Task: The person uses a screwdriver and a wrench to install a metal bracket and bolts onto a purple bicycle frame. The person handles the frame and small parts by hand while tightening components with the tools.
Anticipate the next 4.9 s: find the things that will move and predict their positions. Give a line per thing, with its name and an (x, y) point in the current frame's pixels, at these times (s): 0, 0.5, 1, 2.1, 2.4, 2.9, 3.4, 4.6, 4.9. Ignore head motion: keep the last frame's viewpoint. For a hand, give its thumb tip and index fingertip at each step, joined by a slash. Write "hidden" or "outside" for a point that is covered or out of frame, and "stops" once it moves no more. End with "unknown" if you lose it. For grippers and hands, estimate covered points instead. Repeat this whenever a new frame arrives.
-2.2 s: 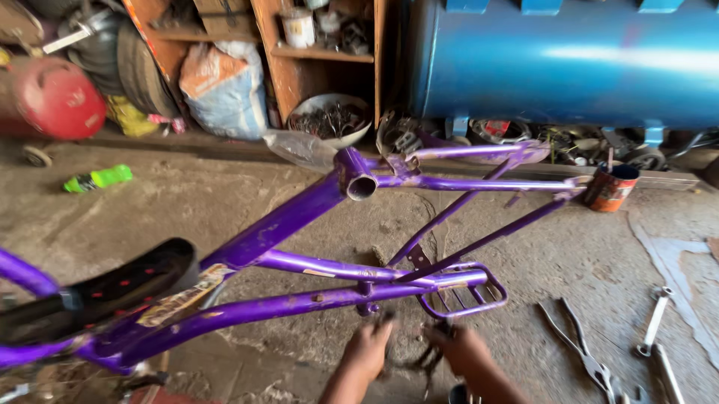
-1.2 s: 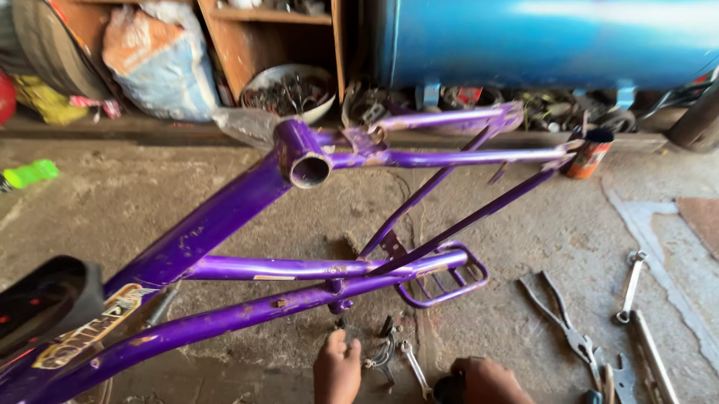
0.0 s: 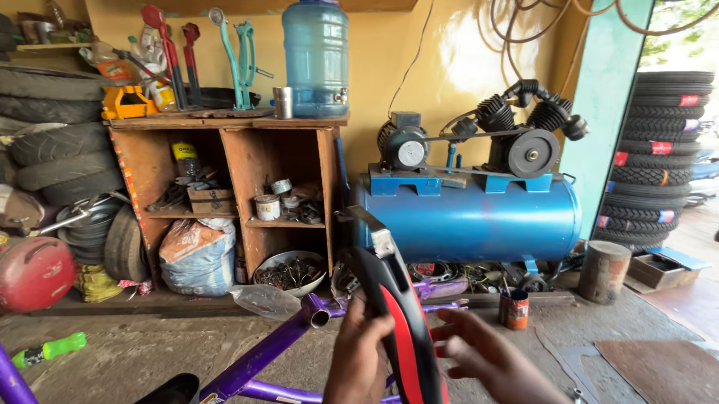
black and red mudguard with metal bracket: (399, 325) (393, 307) (416, 323) (449, 385) (414, 370) (366, 401) (361, 401) outside outside
blue-handled screwdriver: hidden hidden hidden hidden (529, 334) (436, 329) (419, 339) (424, 341) (429, 351)
left hand: (390, 320)/(389, 285) (412, 330)/(406, 301) (425, 326)/(422, 308) (452, 362)/(444, 350) (427, 331)/(412, 316) (388, 331)/(377, 329) (375, 325)/(366, 325) (373, 319)/(365, 322) (375, 326)/(367, 326)
right hand: (453, 345)/(439, 315) (434, 323)/(424, 291) (450, 313)/(443, 292) outside (518, 342)/(523, 331) (456, 344)/(450, 324) (437, 361)/(431, 340) (426, 359)/(427, 335) (434, 366)/(438, 348)

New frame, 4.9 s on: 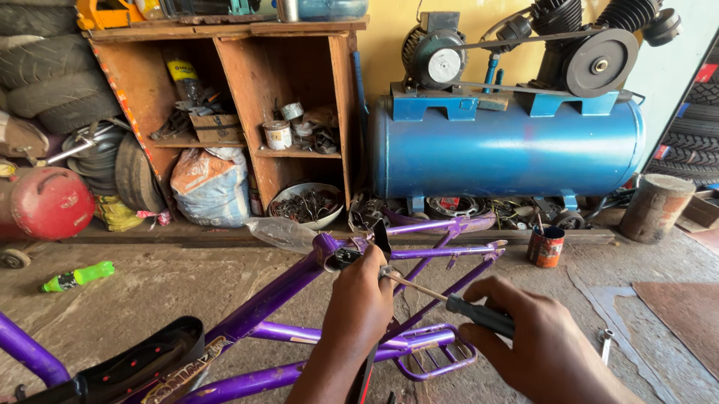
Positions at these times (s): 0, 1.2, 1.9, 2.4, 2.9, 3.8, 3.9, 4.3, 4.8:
black and red mudguard with metal bracket: (365, 365) (377, 335) (390, 366) (395, 355) (465, 339) (478, 342) (474, 347) (414, 288) (419, 270)
blue-handled screwdriver: (458, 305) (460, 312) (465, 306) (495, 300) (508, 273) (475, 297) (490, 280) (483, 281) (505, 253)
left hand: (393, 273)/(383, 273) (401, 275)/(393, 279) (409, 274)/(401, 273) (412, 280)/(405, 282) (419, 291)/(422, 291) (454, 307)/(456, 294) (445, 296)/(445, 289) (388, 252)/(387, 239) (379, 233)/(385, 227)
right hand: (465, 324)/(469, 301) (471, 317)/(474, 322) (471, 322)/(470, 296) (484, 308)/(485, 299) (491, 287)/(485, 298) (465, 320)/(473, 302) (472, 304)/(484, 283) (496, 299)/(495, 271) (522, 277)/(524, 247)

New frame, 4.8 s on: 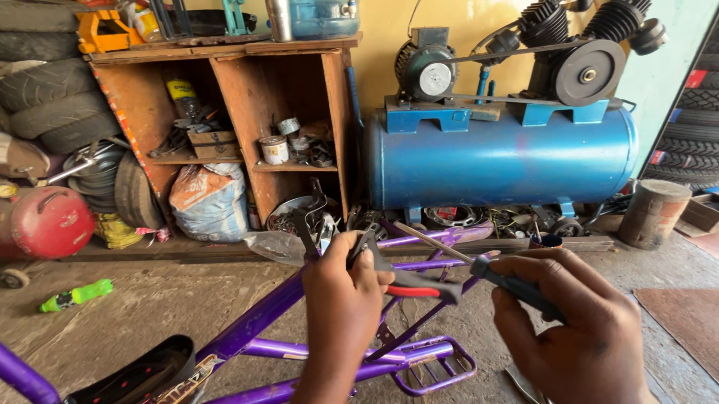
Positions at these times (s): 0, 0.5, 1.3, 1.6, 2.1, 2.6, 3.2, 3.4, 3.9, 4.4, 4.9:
black and red mudguard with metal bracket: (404, 285) (414, 333) (408, 348) (406, 352) (405, 354) (398, 361) (352, 259) (405, 358) (414, 354) (423, 338) (490, 349)
blue-handled screwdriver: (483, 268) (469, 291) (444, 303) (444, 303) (454, 308) (451, 320) (455, 327) (461, 328) (480, 364) outside outside
left hand: (365, 250)/(371, 244) (388, 281)/(385, 280) (387, 290)/(382, 288) (386, 291)/(379, 284) (385, 286)/(382, 278) (385, 286)/(382, 269) (389, 292)/(388, 283) (389, 291)/(387, 273) (382, 293)/(379, 287) (399, 295)/(399, 295) (375, 325)/(371, 323)
right hand: (500, 292)/(500, 263) (488, 315)/(480, 291) (477, 347)/(449, 315) (480, 348)/(450, 316) (461, 329)/(471, 310) (459, 328)/(469, 327) (462, 332)/(459, 330) (453, 343)/(461, 323) (477, 375)/(480, 371) (452, 375)/(444, 332) (498, 360)/(495, 358)

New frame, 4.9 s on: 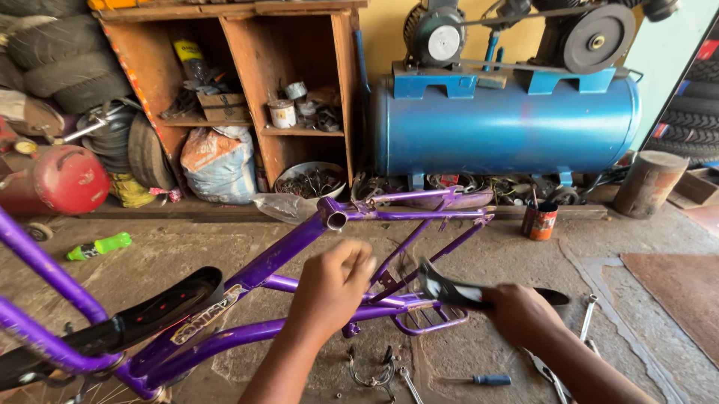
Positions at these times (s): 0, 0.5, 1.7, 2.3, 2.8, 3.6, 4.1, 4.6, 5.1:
black and red mudguard with metal bracket: (477, 296) (485, 311) (446, 289) (443, 285) (431, 276) (441, 278) (440, 275) (408, 265) (411, 258)
metal brake caliper: (372, 369) (372, 369) (372, 369) (372, 369) (378, 365) (444, 279) (408, 253) (404, 249) (417, 259)
left hand: (373, 262)/(370, 262) (389, 287)/(380, 274) (378, 299)/(376, 285) (381, 288)/(397, 280) (373, 285)/(394, 280) (390, 284)/(396, 279) (389, 281)/(396, 279) (388, 280)/(397, 276) (394, 267)/(401, 277)
right hand: (484, 305)/(482, 304) (480, 320)/(476, 318) (437, 308)/(438, 302) (443, 308)/(446, 301) (384, 384)/(387, 393) (470, 312)/(470, 313) (415, 292)/(423, 290) (412, 290)/(420, 286) (419, 286)/(420, 288)

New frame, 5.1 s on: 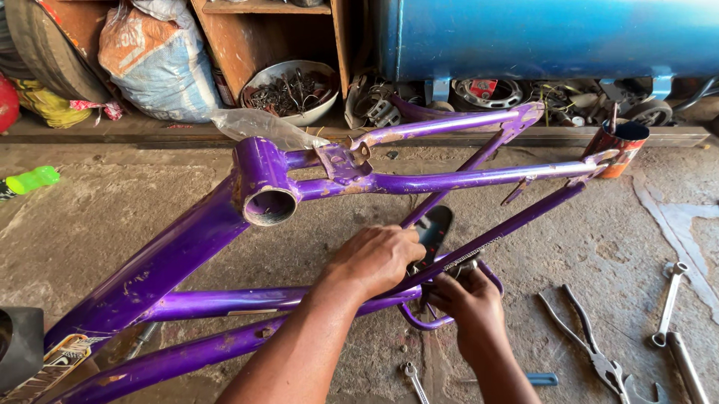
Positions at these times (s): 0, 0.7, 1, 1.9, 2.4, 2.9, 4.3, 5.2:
black and red mudguard with metal bracket: (433, 233) (448, 247) (452, 247) (456, 255) (461, 256) (457, 253) (465, 236) (465, 231)
metal brake caliper: (453, 272) (452, 274) (447, 273) (410, 273) (412, 275) (405, 271) (350, 279) (357, 280)
left hand: (403, 249)/(414, 262) (382, 249)/(369, 256) (391, 280)/(395, 296) (388, 280)/(397, 285) (390, 279)/(402, 285) (385, 276)/(396, 282) (405, 289)/(410, 280) (404, 291)/(407, 290)
right hand: (441, 273)/(442, 273) (431, 280)/(431, 272) (429, 279)/(429, 272) (404, 356)/(405, 345) (414, 364)/(416, 359) (463, 337)/(453, 335) (383, 246)/(385, 243) (401, 234)/(392, 225)

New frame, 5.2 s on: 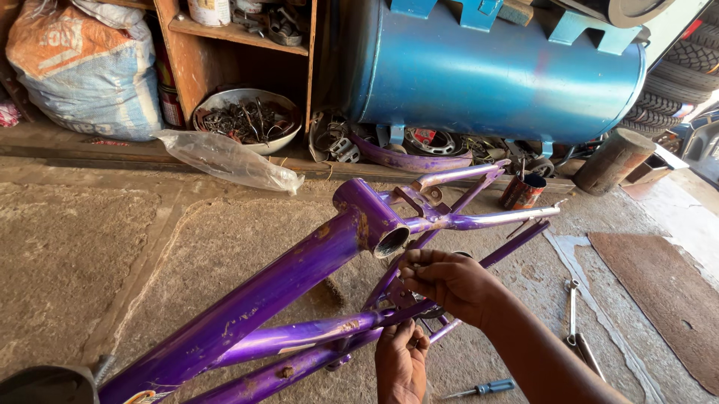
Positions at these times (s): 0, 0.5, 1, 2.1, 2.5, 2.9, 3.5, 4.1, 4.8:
right hand: (421, 266)/(409, 257) (396, 290)/(396, 290) (397, 285)/(394, 276) (395, 293)/(394, 287) (399, 293)/(394, 286) (394, 297)/(392, 292) (398, 294)/(397, 288) (396, 295)/(397, 289) (395, 297)/(384, 279)

